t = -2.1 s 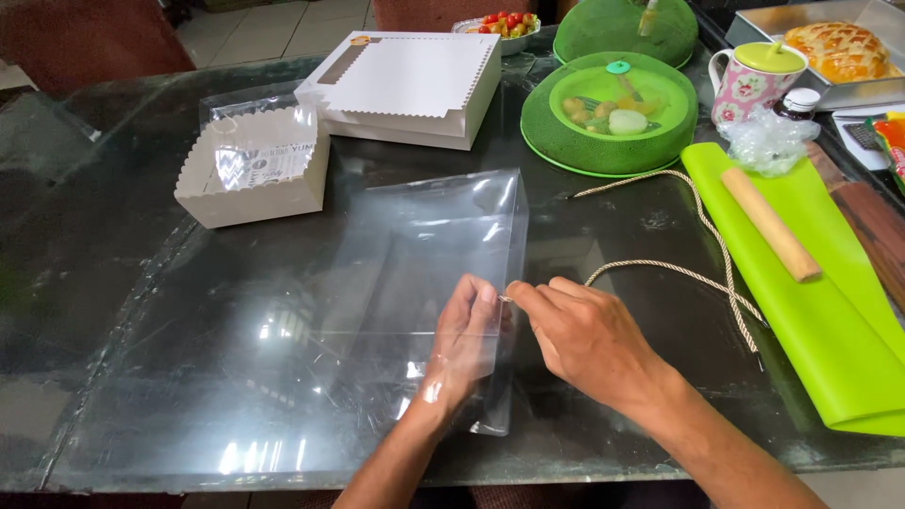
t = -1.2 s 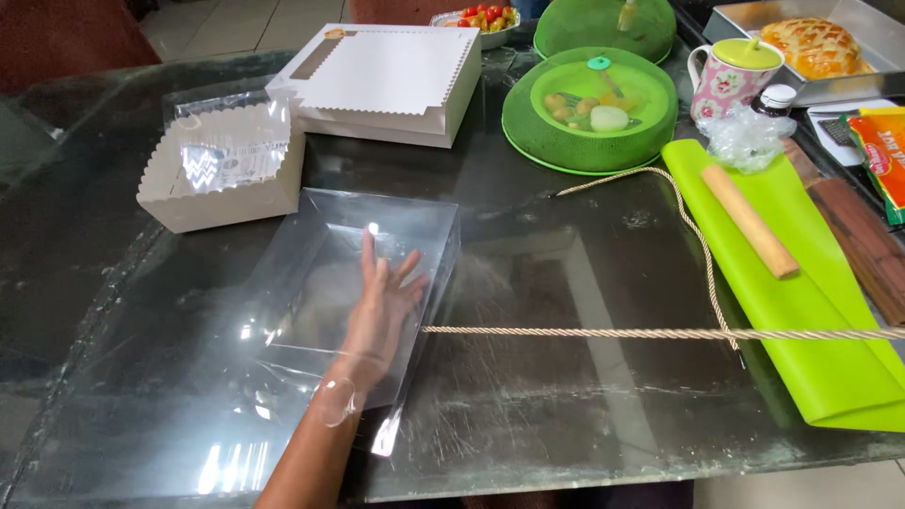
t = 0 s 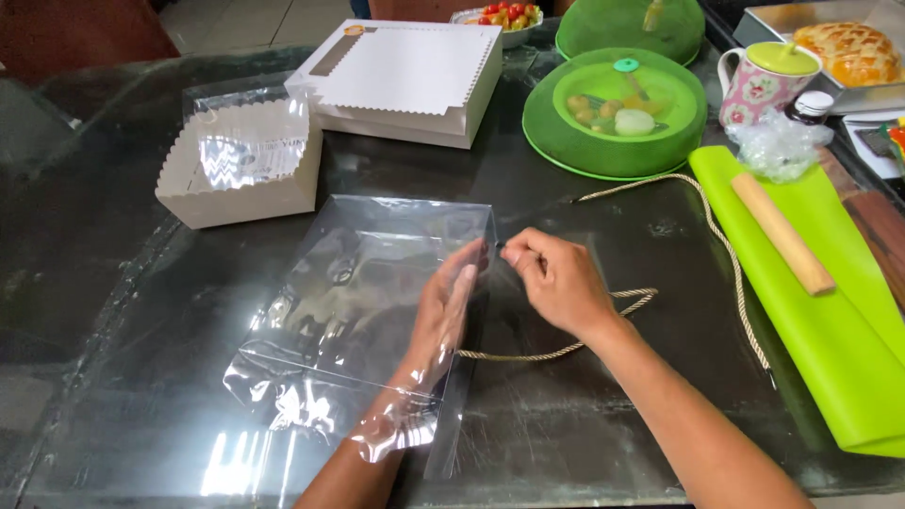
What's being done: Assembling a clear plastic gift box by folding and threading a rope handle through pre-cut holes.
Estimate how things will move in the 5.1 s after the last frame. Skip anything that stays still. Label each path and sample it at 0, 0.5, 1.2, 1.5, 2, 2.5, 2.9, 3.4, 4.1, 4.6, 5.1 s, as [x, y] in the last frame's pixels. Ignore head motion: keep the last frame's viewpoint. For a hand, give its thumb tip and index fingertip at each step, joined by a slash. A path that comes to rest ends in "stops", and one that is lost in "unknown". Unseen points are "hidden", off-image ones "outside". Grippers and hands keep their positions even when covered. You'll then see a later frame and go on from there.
clear plastic gift box: [375, 318] [385, 311] [385, 315] [391, 323] [391, 328] [386, 341] [425, 343] [463, 309] [500, 300] [516, 298] [515, 295]
beige twisted rope handle: [625, 310] [608, 296] [612, 290] [606, 276] [611, 278] [587, 236] stops
beige twisted rope handle: [708, 219] [708, 219] [708, 219] [708, 219] [708, 219] [713, 220] [656, 245] [621, 404] outside [371, 503] [380, 499]
left hand: [473, 264]/[482, 239] [490, 271]/[499, 247] [493, 263]/[492, 266] [484, 265]/[479, 270] [492, 265]/[491, 265] [441, 391]/[442, 336] [461, 459]/[451, 401] outside [349, 422]/[350, 416] [411, 344]/[412, 338] [424, 341]/[426, 331]
right hand: [511, 245]/[509, 248] [509, 256]/[514, 257] [510, 272]/[516, 265] [513, 267]/[516, 262] [529, 272]/[515, 257] [605, 211]/[592, 193] [711, 156]/[703, 155] outside/[500, 500] [521, 407]/[499, 347] [458, 321]/[446, 295] [458, 331]/[447, 301]

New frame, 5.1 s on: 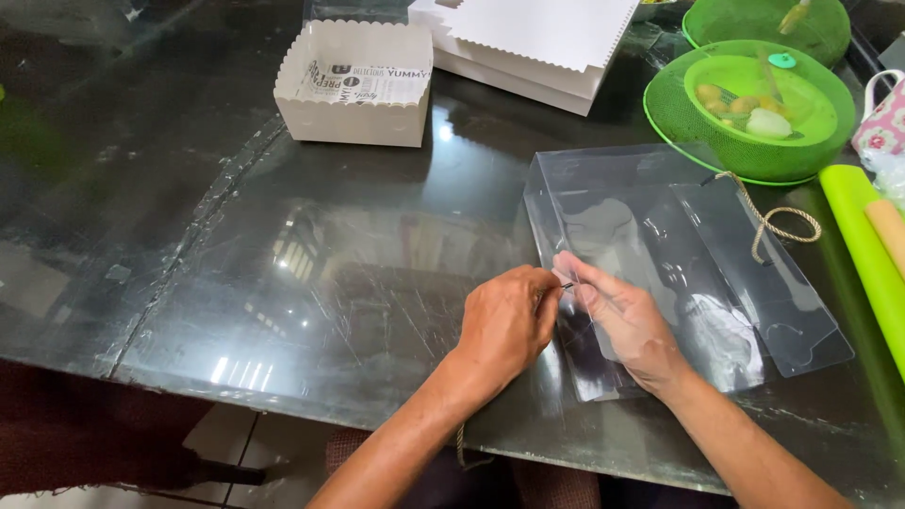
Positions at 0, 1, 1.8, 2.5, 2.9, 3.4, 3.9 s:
clear plastic gift box: [672, 266] [668, 267] [672, 266] [670, 265] [666, 263] [688, 262] [716, 271]
beige twisted rope handle: [461, 438] [486, 435] [494, 429] [490, 428] [491, 424] [472, 319] [364, 353]
left hand: [555, 294]/[556, 286] [568, 292]/[549, 295] [565, 296]/[557, 290] [555, 290]/[545, 289] [560, 295]/[554, 288] [417, 327]/[425, 313] [59, 347]/[88, 337]
right hand: [583, 292]/[565, 261] [582, 296]/[569, 294] [581, 291]/[568, 296] [584, 287]/[567, 286] [570, 291]/[561, 295] [604, 267]/[588, 277] [606, 276]/[601, 256]

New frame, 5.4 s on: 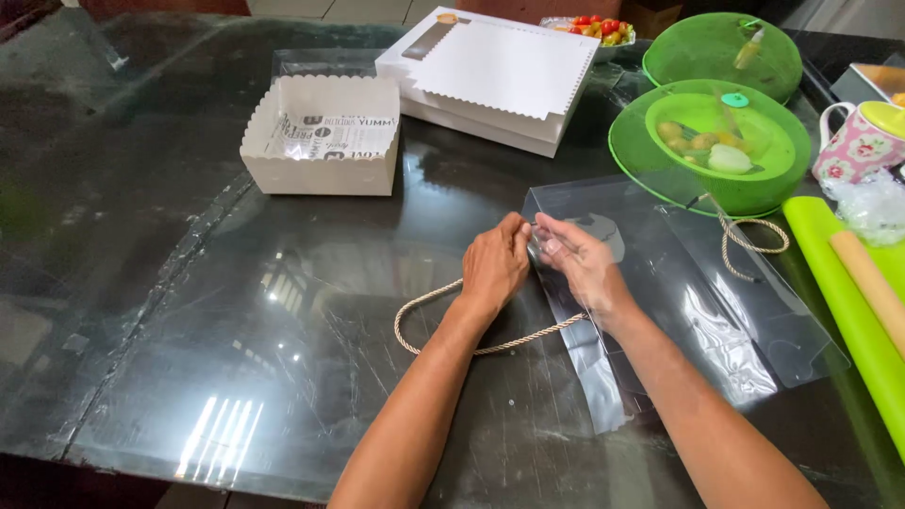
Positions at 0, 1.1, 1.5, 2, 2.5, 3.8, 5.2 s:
clear plastic gift box: [672, 294] [668, 293] [662, 291] [659, 296] [660, 297] [666, 298] [590, 289]
beige twisted rope handle: [403, 336] [397, 338] [392, 335] [393, 336] [390, 335] [389, 339] [339, 347]
left hand: [526, 227]/[522, 231] [521, 231]/[522, 238] [518, 233]/[517, 240] [507, 227]/[520, 236] [504, 229]/[514, 241] [527, 234]/[519, 239] [473, 201]/[445, 225]
right hand: [550, 239]/[542, 217] [543, 244]/[533, 224] [542, 243]/[531, 226] [536, 249]/[528, 233] [537, 251]/[531, 233] [541, 233]/[534, 229] [752, 425]/[714, 412]

